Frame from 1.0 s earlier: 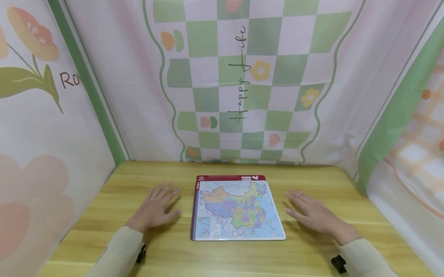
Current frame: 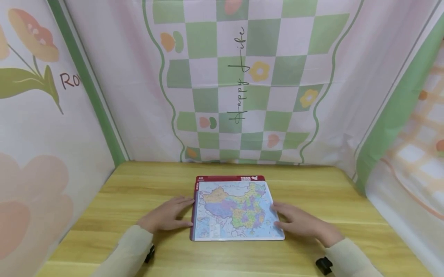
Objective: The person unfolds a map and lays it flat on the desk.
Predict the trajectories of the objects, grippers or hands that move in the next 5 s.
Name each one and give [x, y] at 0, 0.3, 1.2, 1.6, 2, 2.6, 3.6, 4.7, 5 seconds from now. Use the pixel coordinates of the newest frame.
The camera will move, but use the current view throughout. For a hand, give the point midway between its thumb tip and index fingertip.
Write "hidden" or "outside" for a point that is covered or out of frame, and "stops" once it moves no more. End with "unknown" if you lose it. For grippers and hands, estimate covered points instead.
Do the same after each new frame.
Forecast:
left hand: [203, 211] [204, 212] [208, 220] [211, 223] [212, 226] [217, 230] [226, 234] [213, 218] [209, 212]
right hand: [282, 213] [280, 218] [280, 213] [280, 211] [279, 207] [277, 201] [272, 191] [278, 205] [282, 209]

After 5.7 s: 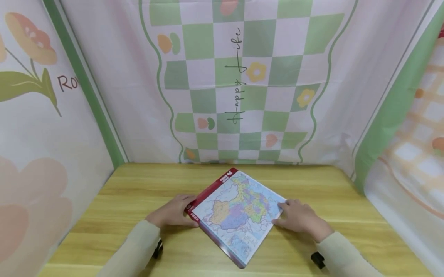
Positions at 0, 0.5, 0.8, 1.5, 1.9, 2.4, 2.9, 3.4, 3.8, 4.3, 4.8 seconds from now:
left hand: [207, 209] [207, 211] [207, 211] [206, 216] [206, 220] [207, 227] [209, 226] [206, 215] [209, 206] [210, 200] [211, 202]
right hand: [284, 214] [284, 214] [283, 211] [281, 205] [278, 200] [275, 196] [273, 193] [273, 195] [274, 205] [275, 211] [276, 212]

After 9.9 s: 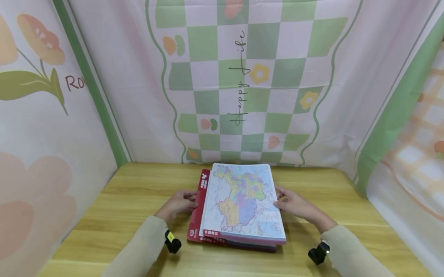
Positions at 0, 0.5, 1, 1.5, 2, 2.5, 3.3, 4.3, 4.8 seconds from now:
left hand: [207, 199] [202, 199] [194, 198] [186, 195] [176, 193] [167, 191] [153, 189] [143, 193] [143, 194]
right hand: [283, 194] [286, 191] [292, 187] [298, 186] [309, 187] [319, 191] [331, 197] [337, 204] [336, 207]

